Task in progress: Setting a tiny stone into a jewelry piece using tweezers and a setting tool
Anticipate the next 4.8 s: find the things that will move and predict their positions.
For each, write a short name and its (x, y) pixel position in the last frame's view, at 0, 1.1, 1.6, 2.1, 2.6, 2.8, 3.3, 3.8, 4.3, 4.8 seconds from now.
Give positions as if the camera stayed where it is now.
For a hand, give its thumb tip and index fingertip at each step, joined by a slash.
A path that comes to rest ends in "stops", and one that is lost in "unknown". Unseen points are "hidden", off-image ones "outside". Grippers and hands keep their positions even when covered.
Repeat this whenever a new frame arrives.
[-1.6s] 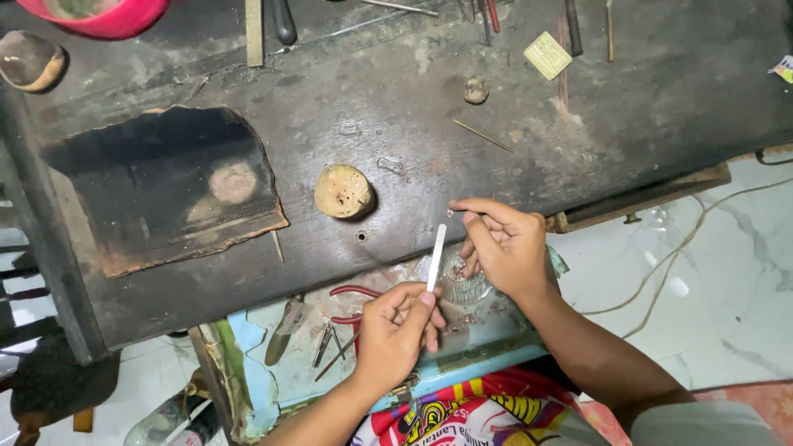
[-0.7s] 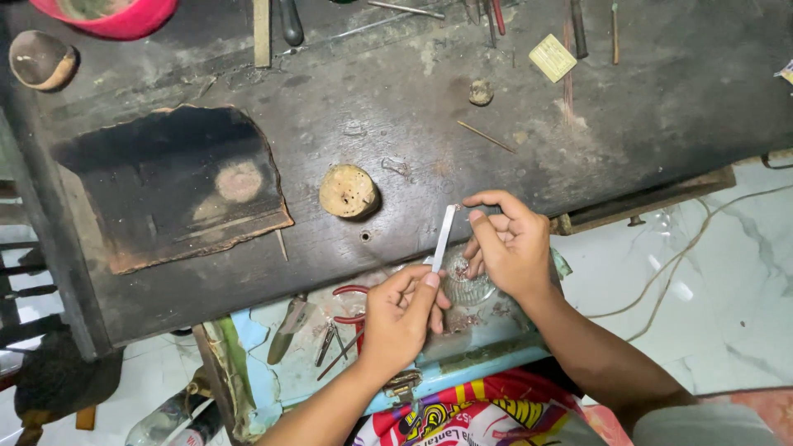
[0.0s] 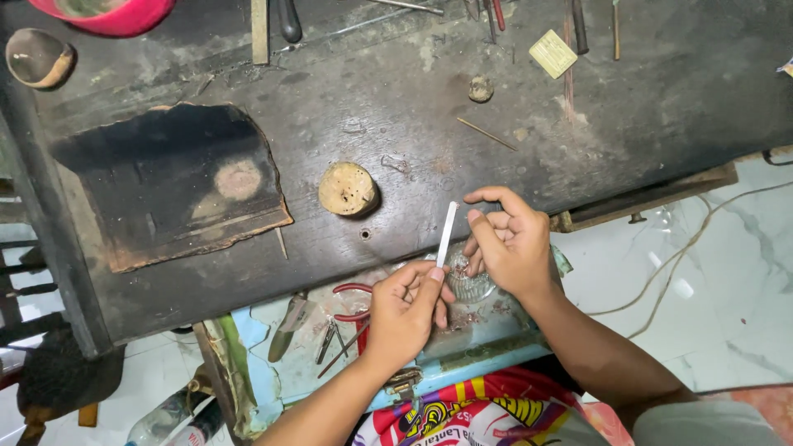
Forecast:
silver metal tweezers: (446, 237) (446, 244) (443, 249) (445, 241) (446, 241) (447, 241) (441, 253) (442, 246) (441, 239) (444, 239)
left hand: (440, 272)/(450, 276) (439, 279)/(449, 283) (436, 283)/(447, 288) (439, 277)/(448, 280) (439, 277)/(450, 279) (440, 276)/(450, 279) (434, 288)/(446, 291) (436, 280)/(447, 284) stops

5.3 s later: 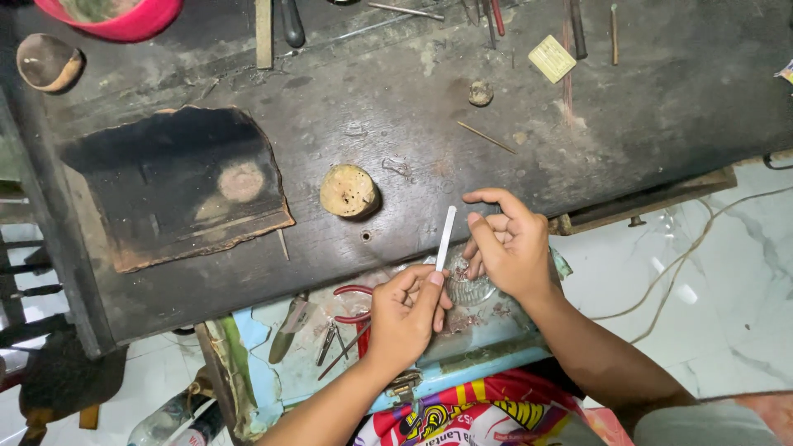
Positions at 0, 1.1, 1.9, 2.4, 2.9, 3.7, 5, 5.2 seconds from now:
silver metal tweezers: (445, 240) (439, 252) (439, 240) (445, 239) (428, 260) (420, 331) (405, 331) (405, 331)
small flower-shaped jewelry piece: (455, 209) (455, 209) (455, 209) (455, 209) (455, 209) (455, 224) (353, 299) (350, 298)
left hand: (439, 275)/(450, 280) (434, 287)/(446, 293) (434, 276)/(445, 276) (440, 275)/(450, 278) (418, 301)/(428, 300) (409, 336)/(409, 316) (274, 341)/(341, 260) (257, 343)/(330, 262)
right hand: (472, 217)/(463, 205) (471, 218)/(460, 206) (471, 217)/(463, 217) (473, 217)/(465, 207) (478, 221)/(474, 206) (459, 248)/(456, 202) (354, 304)/(336, 252) (346, 304)/(328, 256)

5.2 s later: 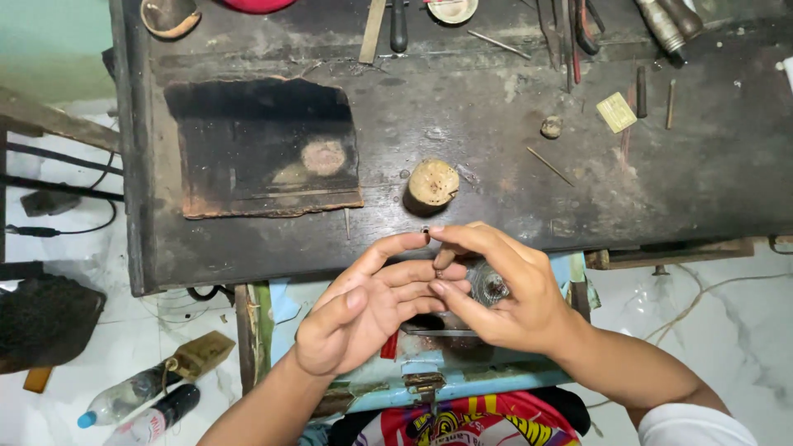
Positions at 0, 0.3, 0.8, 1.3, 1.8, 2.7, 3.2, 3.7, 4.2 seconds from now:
small flower-shaped jewelry piece: (447, 274) (446, 271) (445, 265) (449, 277) (454, 276) (455, 283) (454, 278) (511, 240) (601, 215)
left hand: (368, 295)/(426, 240) (361, 300)/(420, 241) (379, 313)/(424, 245) (391, 331)/(429, 252) (390, 332)/(429, 254) (391, 349)/(432, 263) (377, 340)/(434, 259) (324, 367)/(446, 180) unknown
right hand: (434, 281)/(434, 232) (438, 277)/(441, 235) (446, 281)/(447, 250) (449, 281)/(447, 268) (449, 283)/(451, 267) (451, 292)/(455, 273) (454, 289)/(456, 266) (511, 248)/(494, 213) (580, 205)/(516, 163)

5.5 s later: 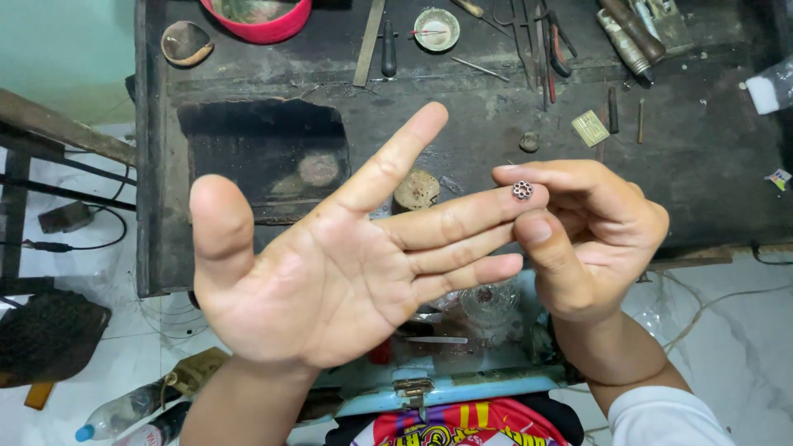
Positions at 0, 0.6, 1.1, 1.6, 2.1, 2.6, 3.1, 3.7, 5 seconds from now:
small flower-shaped jewelry piece: (522, 191) (520, 186) (511, 195) (505, 209) (500, 222) (494, 232) (495, 222) (472, 253) (439, 257)
left hand: (211, 190)/(439, 114) (213, 168)/(441, 112) (231, 177)/(439, 119) (236, 200)/(437, 139) (256, 234)/(436, 154) (269, 248)/(438, 167) (268, 219)/(440, 166) (317, 296)/(423, 198) (336, 287)/(408, 220)
right hand: (531, 214)/(519, 177) (524, 212)/(516, 174) (514, 223)/(505, 183) (506, 233)/(497, 199) (498, 243)/(491, 210) (491, 250)/(485, 219) (498, 246)/(488, 217) (470, 268)/(466, 241) (444, 271)/(445, 252)

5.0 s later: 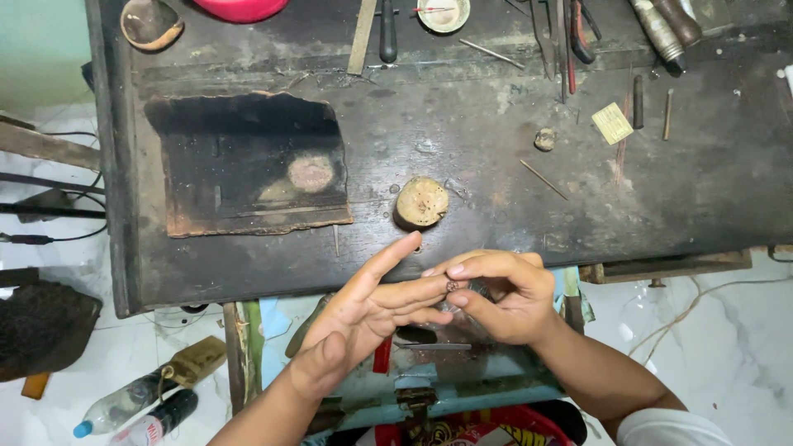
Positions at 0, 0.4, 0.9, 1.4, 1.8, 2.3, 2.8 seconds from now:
small flower-shaped jewelry piece: (451, 286) (451, 284) (457, 263) (453, 264) (448, 263) (447, 267) (447, 271)
left hand: (336, 344)/(414, 240) (344, 341)/(416, 237) (333, 343)/(398, 228) (348, 343)/(404, 233) (348, 324)/(406, 229) (348, 330)/(406, 231) (348, 337)/(409, 233)
right hand: (455, 296)/(455, 274) (451, 291)/(453, 275) (457, 271)/(457, 254) (450, 270)/(452, 253) (445, 269)/(446, 252) (446, 273)/(450, 255) (446, 276)/(451, 259)

